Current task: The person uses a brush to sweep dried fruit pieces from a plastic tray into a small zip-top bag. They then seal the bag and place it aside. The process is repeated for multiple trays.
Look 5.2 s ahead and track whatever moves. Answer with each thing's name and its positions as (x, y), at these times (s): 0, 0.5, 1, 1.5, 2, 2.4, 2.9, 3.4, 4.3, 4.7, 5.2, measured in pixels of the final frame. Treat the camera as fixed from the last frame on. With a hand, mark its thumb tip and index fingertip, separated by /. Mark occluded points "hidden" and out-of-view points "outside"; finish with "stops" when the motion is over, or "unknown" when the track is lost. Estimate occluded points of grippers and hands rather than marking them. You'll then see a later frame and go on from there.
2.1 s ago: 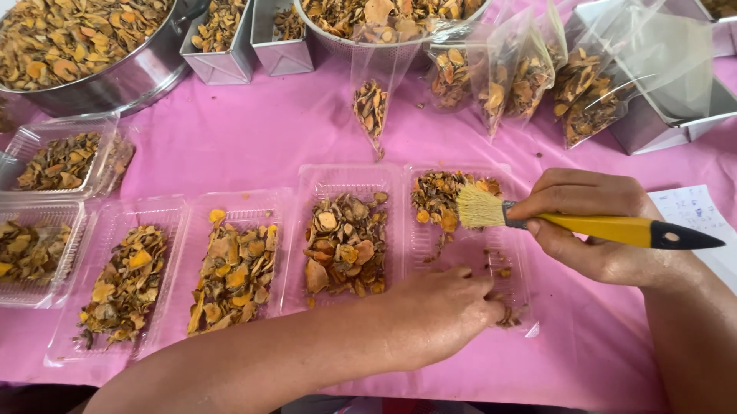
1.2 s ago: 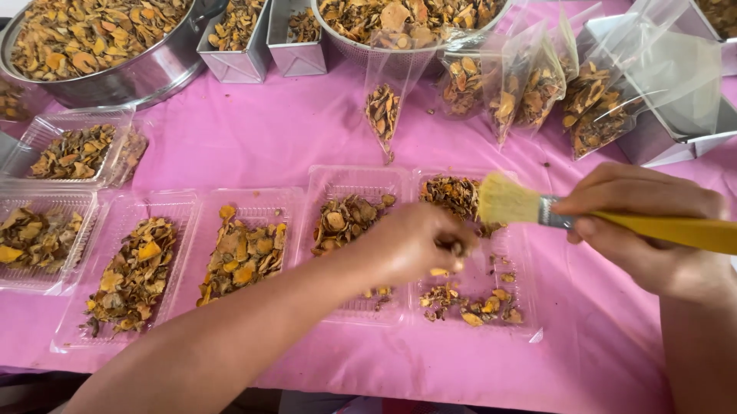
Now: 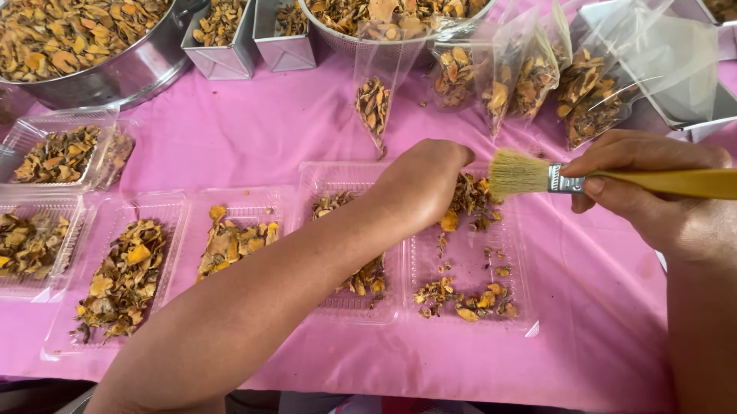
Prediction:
yellow-handled brush: (628, 181) (555, 231) (552, 224) (551, 222) (552, 223) (552, 225) (551, 226) (550, 224) (579, 218) (610, 185) (598, 189)
left hand: (421, 189)/(469, 157) (415, 277)/(431, 274) (447, 295)/(471, 298) (473, 295)/(483, 299) (478, 305)/(481, 315) (453, 312)/(469, 331) (449, 322)/(457, 331) (450, 323)/(455, 331) (444, 240)/(453, 221) (465, 190)/(460, 157) (434, 186)/(454, 181)
right hand: (584, 181)/(567, 166) (523, 243)/(499, 247) (521, 234)/(497, 233) (518, 233)/(496, 228) (519, 233)/(498, 231) (518, 232)/(495, 231) (517, 231)/(493, 229) (515, 231)/(494, 228) (539, 232)/(517, 213) (566, 185)/(549, 173) (559, 189)/(543, 179)

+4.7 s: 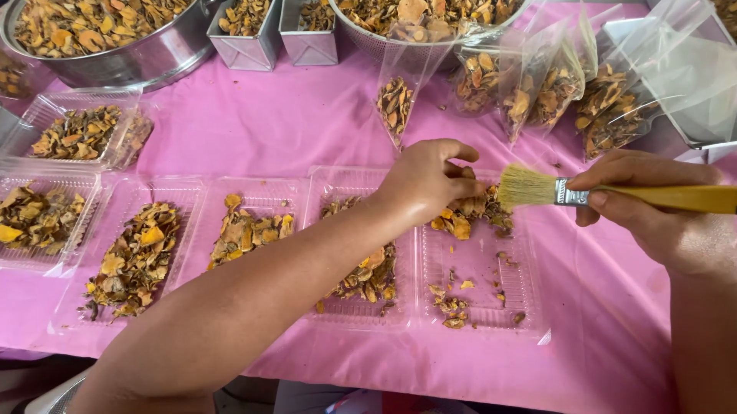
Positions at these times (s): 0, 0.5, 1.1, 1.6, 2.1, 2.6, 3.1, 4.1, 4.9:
yellow-handled brush: (633, 195) (615, 199) (584, 266) (582, 316) (580, 244) (532, 212) (461, 183) (368, 175) (413, 189)
clear hinged plastic tray: (418, 250) (418, 250) (416, 254) (412, 257) (494, 331) (506, 303) (493, 280) (464, 250) (447, 254)
bunch of dried fruit pieces: (470, 210) (470, 210) (470, 210) (462, 219) (438, 267) (440, 258) (430, 255) (406, 271) (401, 272)
left hand: (484, 192)/(481, 160) (452, 186)/(472, 183) (402, 199)/(424, 183) (351, 191)/(373, 186) (355, 389)/(376, 391) (502, 392)/(488, 384) (515, 362)/(517, 368) (511, 349)/(530, 336) (512, 337)/(529, 337)
right hand: (588, 193)/(571, 181) (581, 197)/(565, 186) (529, 275)/(503, 271) (553, 312)/(526, 303) (556, 224)/(533, 204) (527, 211)/(506, 195) (476, 199)/(452, 181) (430, 199)/(397, 189) (448, 215)/(425, 206)

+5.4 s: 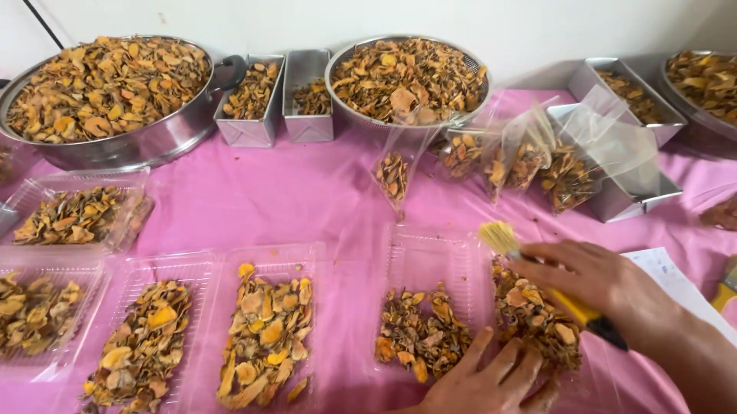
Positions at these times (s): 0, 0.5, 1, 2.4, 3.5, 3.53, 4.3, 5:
small clear zip-top bag: hidden hidden hidden (467, 366) (345, 279) (338, 279) (354, 273) (395, 256)
left hand: (538, 392)/(554, 377) (554, 412)/(560, 377) (558, 354)/(509, 242) outside/(504, 273) (359, 310)/(373, 237) (346, 306)/(366, 236) (376, 305)/(381, 232) (427, 293)/(394, 201)
right hand: (546, 288)/(510, 262) (665, 185)/(681, 170) unknown

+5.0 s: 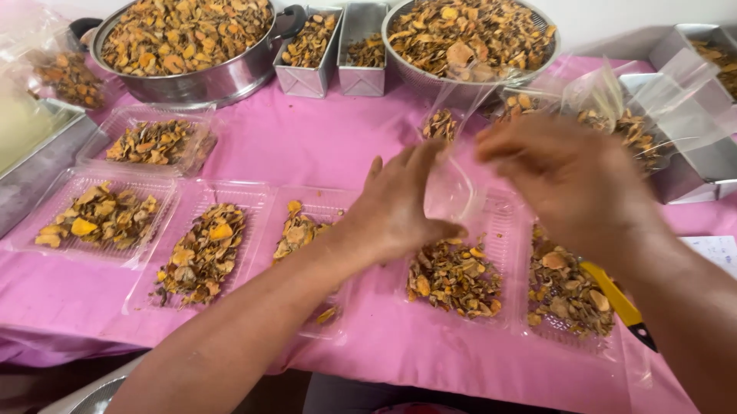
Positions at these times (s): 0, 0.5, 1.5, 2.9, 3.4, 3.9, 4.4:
small clear zip-top bag: (438, 201) (359, 180) (397, 199) (424, 179) (410, 193) (405, 203) (455, 208)
left hand: (465, 240)/(444, 147) (380, 237)/(364, 131) (413, 254)/(406, 155) (438, 189)/(424, 110) (405, 227)/(425, 150) (413, 222)/(442, 176) (472, 256)/(456, 163)
right hand: (490, 167)/(476, 157) (393, 256)/(386, 247) (465, 285)/(435, 236) (513, 172)/(500, 165) (444, 276)/(433, 263) (469, 217)/(457, 198) (479, 193)/(456, 177)

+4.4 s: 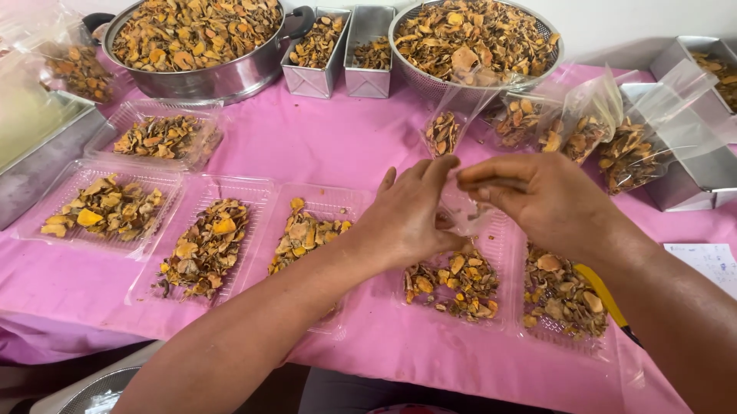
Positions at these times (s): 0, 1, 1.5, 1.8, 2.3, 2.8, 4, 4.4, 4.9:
small clear zip-top bag: (455, 207) (429, 203) (466, 189) (464, 190) (440, 164) (431, 183) (452, 204) (464, 200) (435, 185)
left hand: (470, 254)/(457, 163) (437, 234)/(459, 154) (475, 233)/(473, 160) (486, 235)/(466, 150) (458, 195)/(436, 110) (441, 236)/(442, 144) (454, 247)/(461, 162) (478, 244)/(470, 161) (457, 231)/(440, 141)
right hand: (479, 193)/(457, 177) (478, 249)/(467, 240) (489, 182)/(495, 153) (504, 175)/(480, 156) (530, 161)/(519, 137) (440, 284)/(424, 267) (505, 209)/(491, 189) (486, 198)/(470, 180) (482, 272)/(462, 225)

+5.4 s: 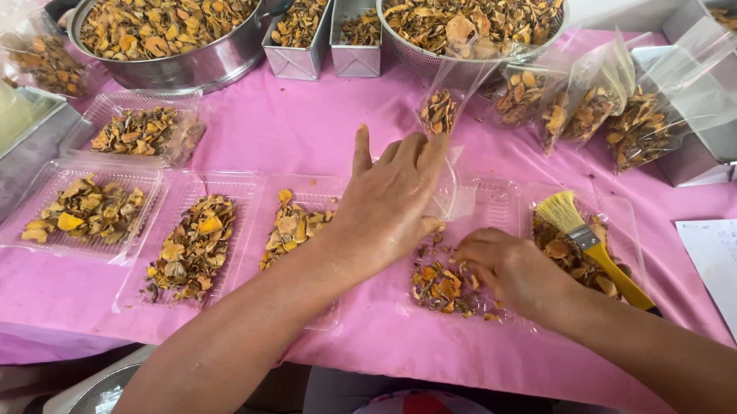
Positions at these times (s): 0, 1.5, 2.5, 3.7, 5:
small clear zip-top bag: (435, 190) (415, 145) (428, 160) (436, 171) (430, 142)
bunch of dried fruit pieces: (449, 283) (410, 162) (414, 172) hidden (420, 157)
left hand: (436, 233)/(445, 132) (441, 198)/(408, 87) (449, 211)/(421, 102) (441, 213)/(447, 112) (457, 188)/(411, 74)
right hand: (471, 265)/(450, 259) (440, 240)/(427, 221) (424, 251)/(430, 248) (468, 246)/(459, 236) (456, 281)/(441, 236)

